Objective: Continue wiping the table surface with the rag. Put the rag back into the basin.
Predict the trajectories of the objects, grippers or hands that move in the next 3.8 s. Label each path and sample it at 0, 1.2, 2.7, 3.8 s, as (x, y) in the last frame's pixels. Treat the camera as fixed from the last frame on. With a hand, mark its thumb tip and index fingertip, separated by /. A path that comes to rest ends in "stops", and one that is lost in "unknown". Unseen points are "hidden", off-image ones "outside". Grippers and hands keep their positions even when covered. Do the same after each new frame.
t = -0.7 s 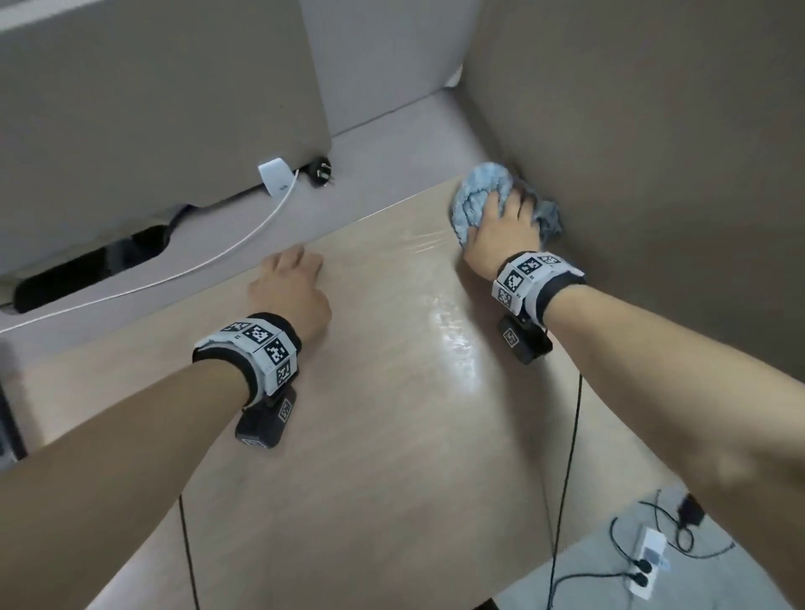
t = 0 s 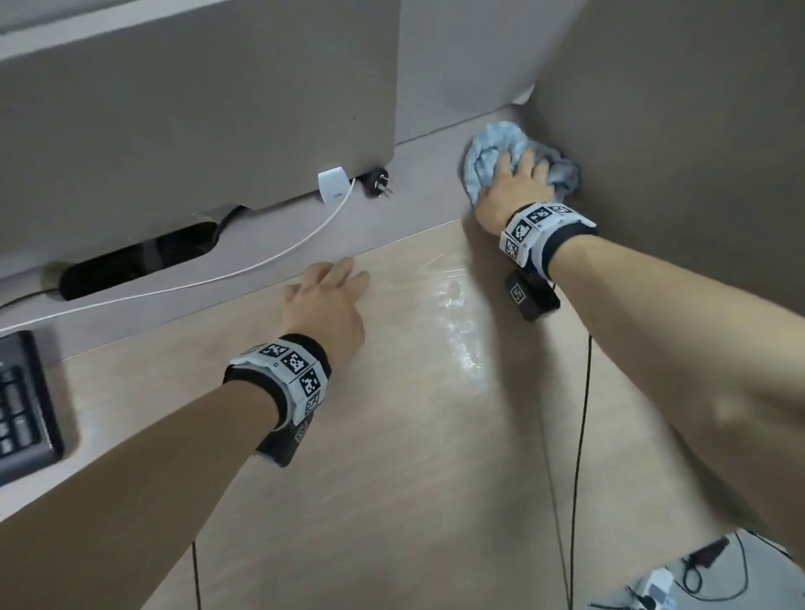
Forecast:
light blue rag: (509, 158) (444, 410) outside outside
left hand: (346, 311)/(365, 273) (303, 431)/(308, 397) outside outside
right hand: (482, 199)/(506, 153) (418, 455)/(431, 394) outside outside

